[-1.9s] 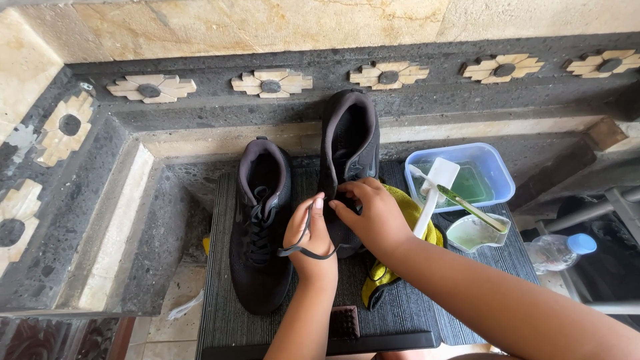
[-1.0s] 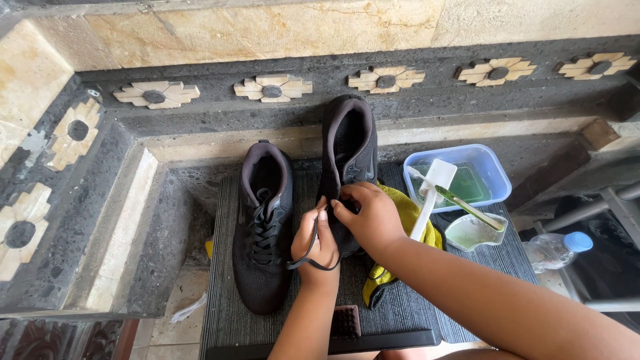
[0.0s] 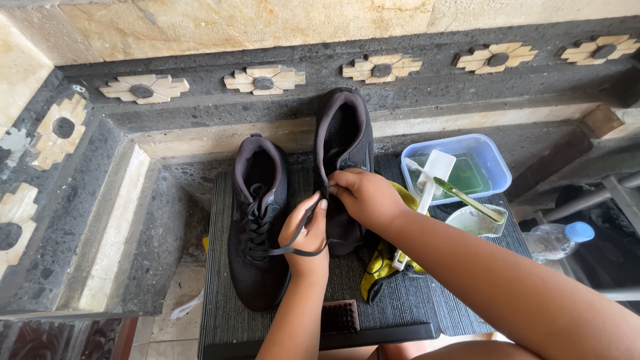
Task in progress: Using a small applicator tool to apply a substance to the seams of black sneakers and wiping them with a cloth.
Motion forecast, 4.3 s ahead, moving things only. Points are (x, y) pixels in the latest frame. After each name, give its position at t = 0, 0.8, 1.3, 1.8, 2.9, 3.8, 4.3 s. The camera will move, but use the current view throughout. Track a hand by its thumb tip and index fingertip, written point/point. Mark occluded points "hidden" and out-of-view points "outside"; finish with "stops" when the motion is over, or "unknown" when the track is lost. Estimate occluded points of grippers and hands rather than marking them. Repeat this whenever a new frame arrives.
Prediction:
black sneaker: (343, 163) (343, 165) (343, 164) (345, 164) (341, 145) (331, 144) (329, 147)
black shoelace: (297, 245) (314, 259) (308, 243) (320, 256) (343, 235) (347, 243) (346, 243)
left hand: (323, 201)/(319, 195) (331, 209)/(327, 203) (330, 207)/(325, 208) (326, 214)/(327, 217) (363, 223)/(314, 192) (354, 216)/(309, 194) (346, 214)/(307, 194)
right hand: (330, 186)/(332, 186) (343, 199)/(348, 195) (352, 197)/(357, 197) (346, 205)/(350, 199) (330, 189)/(335, 189) (327, 203)/(343, 190) (331, 233)/(338, 230)

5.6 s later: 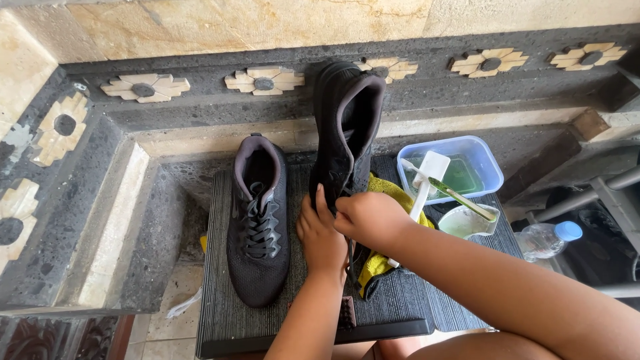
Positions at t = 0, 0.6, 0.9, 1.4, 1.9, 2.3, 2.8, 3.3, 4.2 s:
black shoelace: (350, 245) (340, 195) (338, 225) (341, 191) (346, 192) (347, 193) (346, 195) (343, 179) (348, 193)
left hand: (337, 209)/(316, 188) (340, 216)/(311, 185) (348, 224)/(315, 187) (338, 221)/(313, 187) (345, 223)/(313, 184) (346, 227)/(314, 186) (348, 232)/(313, 186) (351, 223)/(315, 187) (345, 222)/(316, 186)
right hand: (338, 214)/(356, 223) (325, 220)/(353, 225) (324, 194)/(344, 205) (331, 216)/(350, 224) (339, 237)/(360, 241) (347, 247)/(367, 249) (349, 249)/(372, 253) (337, 207)/(342, 204) (349, 228)/(354, 225)

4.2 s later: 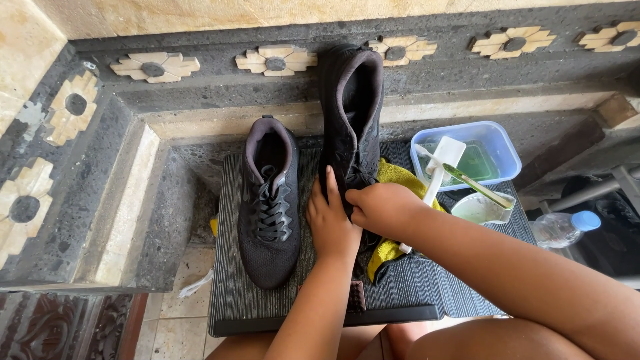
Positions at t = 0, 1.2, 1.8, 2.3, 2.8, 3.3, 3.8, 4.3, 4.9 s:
black shoelace: (358, 177) (347, 214) (354, 178) (358, 183) (351, 228) (356, 224) (356, 226) (352, 233) (338, 202)
left hand: (354, 206)/(325, 169) (366, 207)/(319, 173) (351, 206)/(317, 170) (334, 203)/(321, 169) (353, 203)/(321, 169) (364, 205)/(325, 170) (370, 206)/(322, 176) (352, 203)/(320, 186) (338, 192)/(324, 167)
right hand: (358, 212)/(363, 209) (342, 183)/(357, 196) (343, 210)/(363, 217) (343, 237)/(366, 240) (339, 195)/(362, 208) (332, 178)/(345, 192) (337, 189)/(343, 198) (331, 201)/(341, 209) (337, 184)/(344, 173)

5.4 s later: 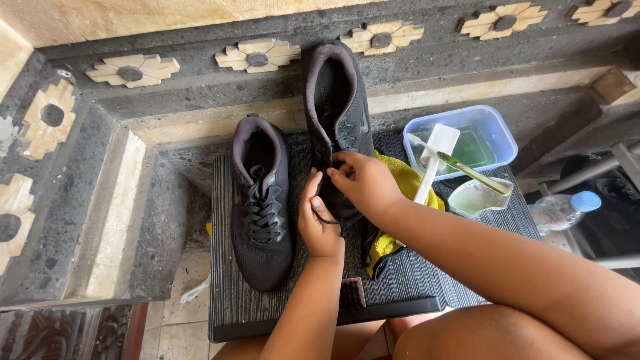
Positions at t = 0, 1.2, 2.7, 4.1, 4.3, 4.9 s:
black shoelace: (323, 215) (336, 224) (339, 220) (350, 210) (348, 210) (353, 215)
left hand: (311, 198)/(319, 173) (323, 203)/(336, 207) (345, 192)/(337, 200) (370, 199)/(335, 186) (369, 200)/(333, 170) (360, 203)/(332, 170)
right hand: (335, 170)/(334, 156) (354, 183)/(362, 178) (352, 160)/(359, 163) (357, 160)/(362, 171) (357, 166)/(357, 174) (358, 186)/(366, 199)

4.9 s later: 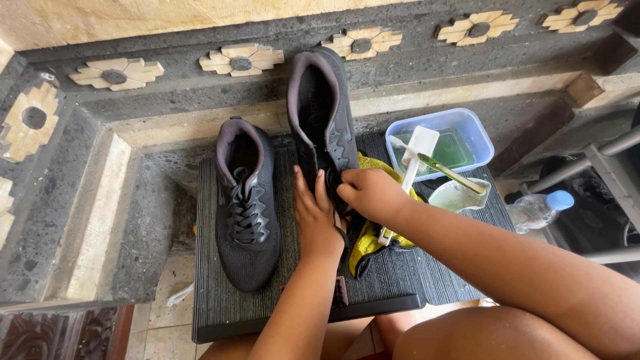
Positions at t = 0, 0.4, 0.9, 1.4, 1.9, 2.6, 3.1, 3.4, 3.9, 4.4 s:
black sneaker: (324, 134) (308, 135) (321, 133) stops
left hand: (345, 204)/(316, 170) (335, 192)/(309, 175) (355, 201)/(317, 172) (347, 207)/(315, 168) (354, 203)/(321, 173) (335, 215)/(322, 172) (352, 205)/(321, 173) (339, 203)/(321, 173) (353, 207)/(321, 175) (353, 204)/(321, 175)
right hand: (343, 187)/(350, 199) (342, 189)/(342, 204) (344, 157)/(352, 161) (346, 175)/(354, 179) (347, 167)/(349, 166) (342, 165)/(354, 164) (351, 189)/(349, 187) (348, 198)/(354, 194) (344, 169)/(345, 163) (351, 185)/(340, 180)

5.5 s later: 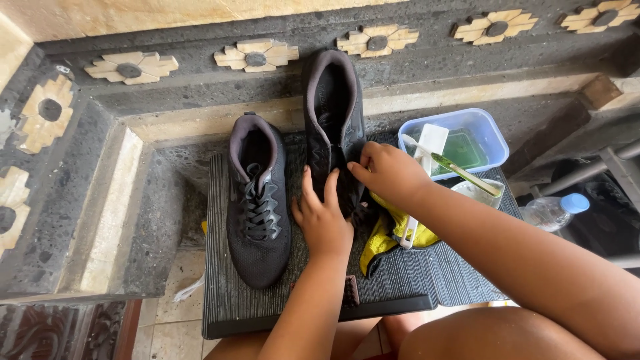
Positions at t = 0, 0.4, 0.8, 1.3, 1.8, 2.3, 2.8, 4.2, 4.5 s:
black shoelace: (358, 195) (358, 199) (355, 191) (363, 186) (385, 167) (387, 165) (338, 208) (346, 191) (346, 191)
left hand: (349, 216)/(333, 172) (349, 220)/(334, 173) (355, 216)/(335, 174) (358, 211)/(335, 173) (358, 208)/(334, 177) (364, 208)/(337, 174) (335, 197)/(340, 174) stops
right hand: (353, 168)/(365, 170) (353, 169)/(361, 175) (357, 186)/(369, 192) (368, 166)/(362, 176) (388, 133)/(390, 142) (384, 128)/(387, 138) (366, 172)/(366, 161) (366, 178)/(375, 179) (366, 163)/(363, 171)

